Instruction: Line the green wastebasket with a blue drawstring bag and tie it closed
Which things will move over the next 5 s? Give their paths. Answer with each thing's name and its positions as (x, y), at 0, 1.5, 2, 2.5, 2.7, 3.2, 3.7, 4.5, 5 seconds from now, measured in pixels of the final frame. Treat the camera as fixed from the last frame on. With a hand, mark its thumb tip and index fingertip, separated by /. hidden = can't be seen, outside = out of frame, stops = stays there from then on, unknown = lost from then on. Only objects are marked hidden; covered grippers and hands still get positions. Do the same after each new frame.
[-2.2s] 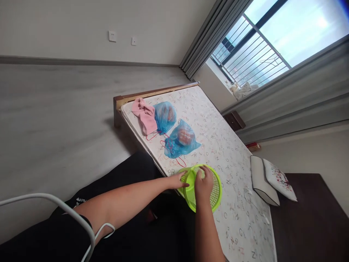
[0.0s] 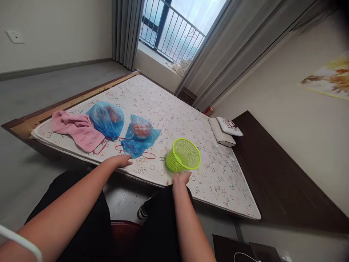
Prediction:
left hand: (135, 163)/(134, 159) (136, 164)/(136, 164) (144, 147)/(141, 150) unknown
right hand: (188, 170)/(183, 166) (137, 174)/(134, 172) (148, 162)/(146, 162) (149, 149)/(148, 145) (152, 147)/(150, 145) (153, 148)/(153, 145) (156, 146)/(155, 143) (150, 148)/(148, 148) (155, 146)/(153, 146)

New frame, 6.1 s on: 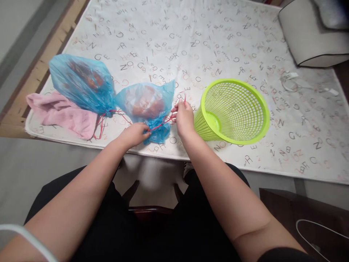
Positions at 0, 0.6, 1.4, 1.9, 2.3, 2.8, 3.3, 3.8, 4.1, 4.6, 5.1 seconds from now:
left hand: (151, 133)/(149, 135) (158, 130)/(159, 123) (159, 128)/(159, 128) (157, 127)/(157, 129) (155, 126)/(155, 130) (153, 123)/(152, 126) (153, 122)/(152, 125) (154, 125)/(152, 122) (157, 124)/(153, 123) (155, 122)/(151, 119) (153, 122)/(151, 120)
right hand: (173, 98)/(173, 105) (170, 93)/(167, 105) (166, 94)/(162, 109) (169, 98)/(168, 108) (161, 117)/(161, 114) (156, 122)/(156, 125) stops

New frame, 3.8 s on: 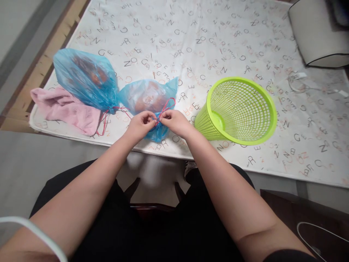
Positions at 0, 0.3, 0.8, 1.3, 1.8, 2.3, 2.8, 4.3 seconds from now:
blue drawstring bag: (149, 102) (150, 102) (150, 102) (149, 101) (150, 102) (150, 102) (150, 102) (151, 122)
left hand: (157, 122)/(155, 120) (161, 122)/(157, 121) (158, 120)/(154, 117) (157, 119)/(155, 117) (158, 119)/(157, 118) (157, 117)/(157, 120) (158, 117)/(157, 119) (156, 126)/(155, 129)

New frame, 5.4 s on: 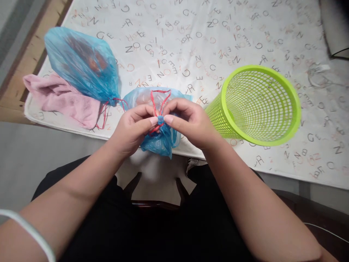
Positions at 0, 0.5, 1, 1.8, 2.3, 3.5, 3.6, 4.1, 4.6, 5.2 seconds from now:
left hand: (162, 118)/(157, 120) (166, 118)/(159, 114) (167, 119)/(161, 122) (167, 119)/(162, 119) (163, 116)/(159, 118) (163, 119)/(159, 120) (163, 119)/(159, 120) (159, 121)/(159, 122) (158, 123)/(158, 125) (163, 117)/(157, 105)
right hand: (162, 118)/(164, 120) (164, 116)/(167, 117) (163, 114)/(169, 112) (160, 108)/(166, 110) (160, 114)/(170, 115) (167, 117)/(166, 118) (167, 117)/(166, 118) (163, 115)/(166, 120) (163, 117)/(164, 120) (162, 116)/(167, 114)

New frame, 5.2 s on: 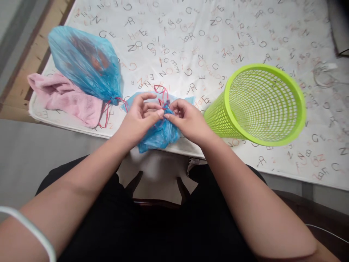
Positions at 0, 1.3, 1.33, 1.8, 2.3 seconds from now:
blue drawstring bag: (159, 122) (149, 116) (150, 114) (158, 107) (148, 114)
left hand: (165, 116)/(159, 103) (141, 85)/(150, 91) (139, 84)/(149, 91) (126, 90)/(127, 94) (126, 72)/(131, 80)
right hand: (164, 115)/(169, 112) (165, 114)/(167, 108) (170, 110)/(170, 107) (197, 97)/(194, 78) (157, 123)/(152, 128)

